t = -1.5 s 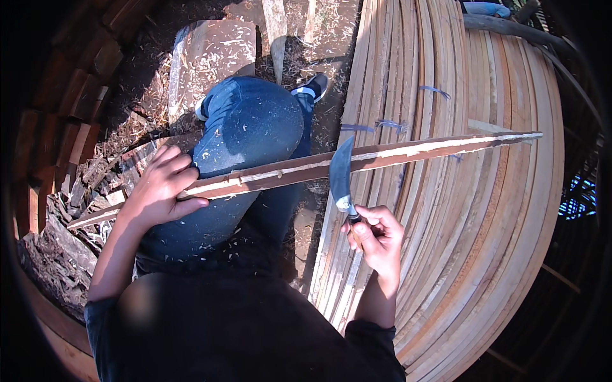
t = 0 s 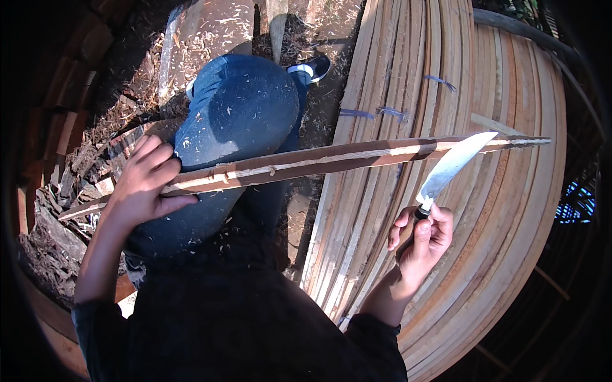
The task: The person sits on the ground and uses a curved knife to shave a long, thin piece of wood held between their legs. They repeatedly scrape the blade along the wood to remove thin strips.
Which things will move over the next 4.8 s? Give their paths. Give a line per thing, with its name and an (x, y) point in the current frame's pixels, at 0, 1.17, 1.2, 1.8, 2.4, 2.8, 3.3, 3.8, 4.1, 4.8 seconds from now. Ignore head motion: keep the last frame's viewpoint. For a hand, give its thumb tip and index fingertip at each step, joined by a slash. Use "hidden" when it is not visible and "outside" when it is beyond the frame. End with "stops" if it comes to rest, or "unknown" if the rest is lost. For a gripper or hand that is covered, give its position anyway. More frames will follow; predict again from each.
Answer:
curved knife with wooden handle: (434, 186) (409, 179) (365, 182) (358, 181) (368, 184) (397, 185) (424, 189) (413, 186) (425, 188) (359, 180)
long thin brown wood strip: (292, 165) (283, 164) stops
right hand: (423, 220)/(424, 203) (400, 216)/(405, 196) (380, 216)/(385, 197) (371, 215)/(377, 194) (376, 221)/(381, 202) (379, 222)/(379, 202) (391, 219)/(393, 200) (403, 218)/(406, 197) (394, 215)/(397, 193) (364, 216)/(369, 198)

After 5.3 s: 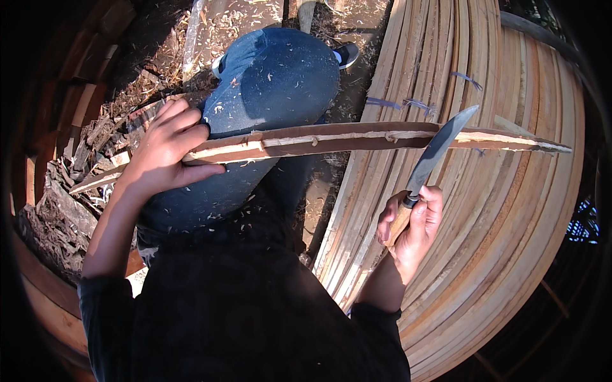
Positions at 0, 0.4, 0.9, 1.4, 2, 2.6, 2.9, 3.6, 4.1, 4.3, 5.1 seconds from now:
curved knife with wooden handle: (422, 172) (424, 165) (425, 179) (412, 169) (448, 171) (417, 166) (380, 169) (426, 172) (389, 168) (375, 165) (382, 171)
right hand: (425, 206)/(418, 184) (409, 199)/(410, 183) (416, 212)/(416, 195) (418, 202)/(419, 183) (421, 199)/(423, 174) (408, 203)/(412, 179) (376, 209)/(380, 198) (425, 207)/(428, 191) (403, 201)/(402, 184) (383, 204)/(384, 189) (386, 205)/(385, 192)

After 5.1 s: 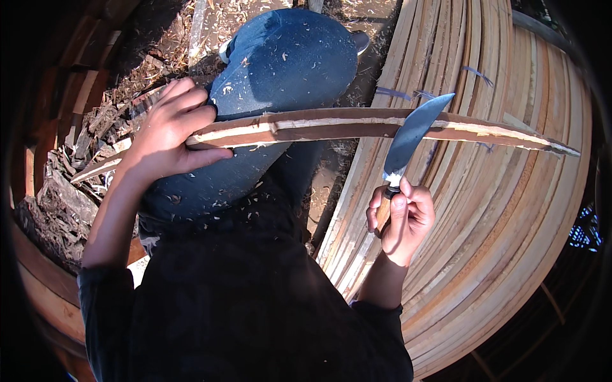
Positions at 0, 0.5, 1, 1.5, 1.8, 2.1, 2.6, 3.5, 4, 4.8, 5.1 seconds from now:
curved knife with wooden handle: (397, 160) (362, 165) (432, 166) (370, 155) (389, 159) (400, 161) (355, 161) (388, 163) (399, 169) (402, 160) (388, 160)
long thin brown wood strip: (321, 123) (320, 123) (309, 103) (294, 107) (288, 114) (297, 113) (297, 113) (299, 114) (311, 119) (313, 125) (315, 125)
left hand: (221, 157)/(201, 126) (218, 158)/(200, 125) (218, 151)/(199, 120) (201, 152)/(181, 120) (173, 160)/(160, 125) (230, 272)/(210, 222) unknown
right hand: (400, 196)/(400, 183) (375, 205)/(373, 193) (426, 198)/(430, 180) (379, 195)/(381, 176) (392, 197)/(392, 179) (403, 197)/(404, 175) (359, 200)/(362, 177) (393, 206)/(400, 178) (391, 211)/(403, 185) (395, 203)/(404, 181) (391, 201)/(400, 177)

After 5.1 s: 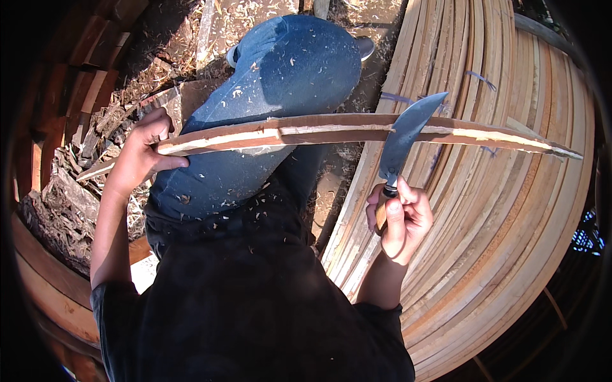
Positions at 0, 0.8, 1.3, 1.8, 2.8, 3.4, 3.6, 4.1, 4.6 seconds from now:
curved knife with wooden handle: (392, 162) (403, 161) (349, 174) (392, 169) (397, 164) (452, 162) (394, 172) (440, 168) (427, 164)
right hand: (395, 202)/(403, 179) (408, 200)/(417, 175) (364, 210)/(366, 190) (393, 207)/(396, 192) (413, 203)/(419, 177) (444, 198)/(451, 171) (395, 212)/(400, 193) (432, 207)/(440, 184) (425, 202)/(430, 178)

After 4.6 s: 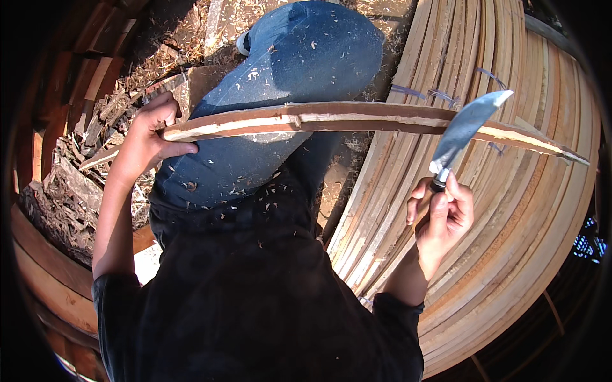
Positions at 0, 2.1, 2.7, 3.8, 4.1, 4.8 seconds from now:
curved knife with wooden handle: (445, 158) (397, 153) (463, 147) (385, 157) (338, 163) (386, 149)
right hand: (442, 195)/(447, 171) (395, 194)/(400, 176) (434, 184)/(443, 164) (407, 191)/(414, 169) (374, 194)/(374, 175) (395, 184)/(404, 165)

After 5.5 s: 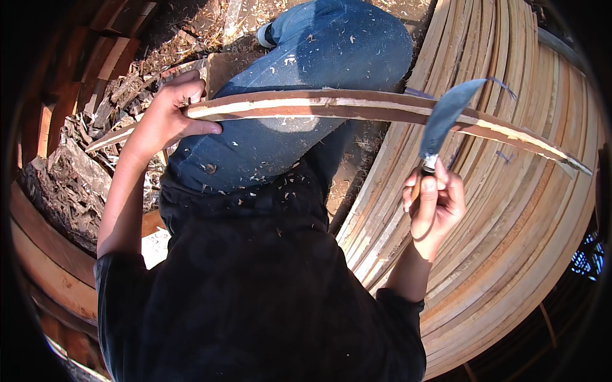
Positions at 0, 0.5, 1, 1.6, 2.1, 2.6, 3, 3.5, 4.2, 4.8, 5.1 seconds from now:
curved knife with wooden handle: (431, 143) (413, 145) (411, 150) (450, 149) (448, 146) (469, 148) (424, 144) (451, 138) (396, 137) (395, 134) (437, 149)
right hand: (441, 181)/(455, 160) (433, 180)/(439, 163) (429, 186)/(423, 167) (430, 181)/(435, 162) (415, 178)/(421, 161) (428, 174)/(439, 157) (422, 178)/(430, 160) (436, 173)/(442, 154) (396, 174)/(399, 157) (394, 172)/(401, 156) (420, 180)/(425, 159)

